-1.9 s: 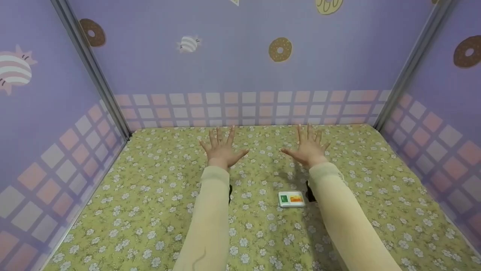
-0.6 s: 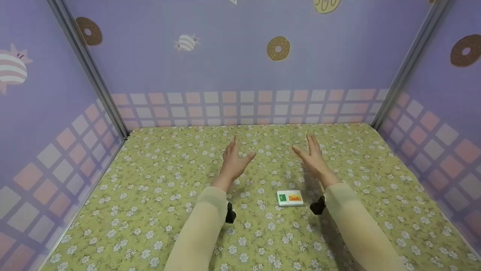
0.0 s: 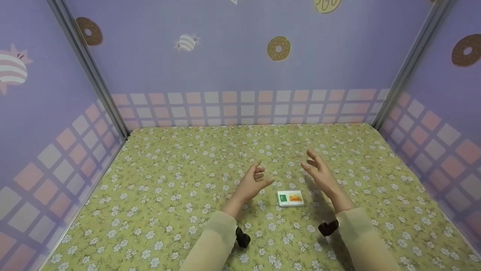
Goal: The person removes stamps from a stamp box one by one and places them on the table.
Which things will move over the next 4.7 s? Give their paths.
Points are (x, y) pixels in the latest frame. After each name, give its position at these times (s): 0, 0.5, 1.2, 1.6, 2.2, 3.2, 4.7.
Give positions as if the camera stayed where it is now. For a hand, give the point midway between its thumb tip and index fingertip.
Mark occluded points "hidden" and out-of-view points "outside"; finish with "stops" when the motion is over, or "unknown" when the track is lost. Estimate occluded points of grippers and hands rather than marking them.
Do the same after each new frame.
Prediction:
left hand: (264, 165) (276, 189) (278, 196) stops
right hand: (302, 154) (299, 173) (293, 192) stops

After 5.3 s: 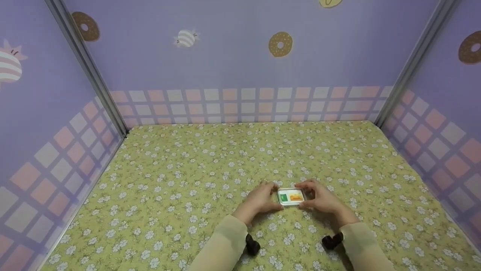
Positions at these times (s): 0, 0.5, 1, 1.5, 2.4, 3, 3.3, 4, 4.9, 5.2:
clear plastic box lid: (292, 195) (301, 194) (314, 192) (321, 193) (322, 195) (323, 195) (323, 195) (322, 195) (322, 195) hidden
right hand: (294, 192) (302, 190) (315, 189) (322, 189) (322, 191) (322, 191) (323, 191) (324, 185) (307, 181) (302, 182)

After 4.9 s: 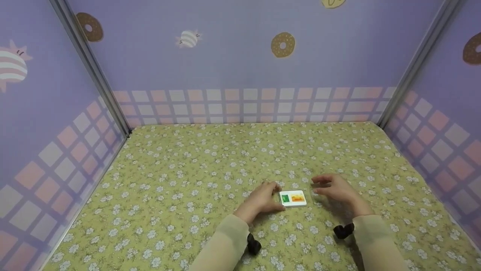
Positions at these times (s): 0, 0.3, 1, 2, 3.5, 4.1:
orange and yellow stamp: (298, 198) (298, 198) (298, 198) (297, 195) (299, 191) (300, 187)
right hand: (309, 182) (304, 183) (295, 189) (295, 189) (298, 183) (298, 178)

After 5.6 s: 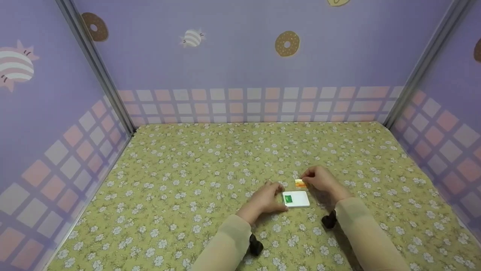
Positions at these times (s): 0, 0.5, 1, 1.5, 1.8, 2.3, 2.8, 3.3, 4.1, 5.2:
right hand: (300, 176) (299, 176) (299, 176) (299, 175) (300, 174) (295, 177) (287, 185) (285, 191) (286, 190) (287, 185)

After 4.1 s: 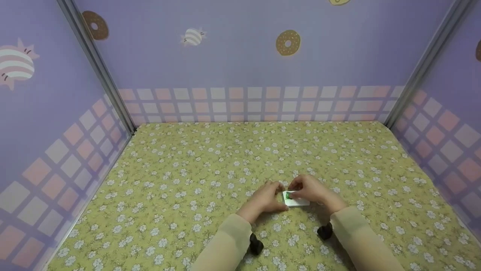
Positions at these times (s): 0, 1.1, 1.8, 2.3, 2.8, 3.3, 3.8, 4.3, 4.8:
green stamp: (289, 195) (289, 191) (289, 184) stops
right hand: (286, 190) (288, 184) (288, 176) stops

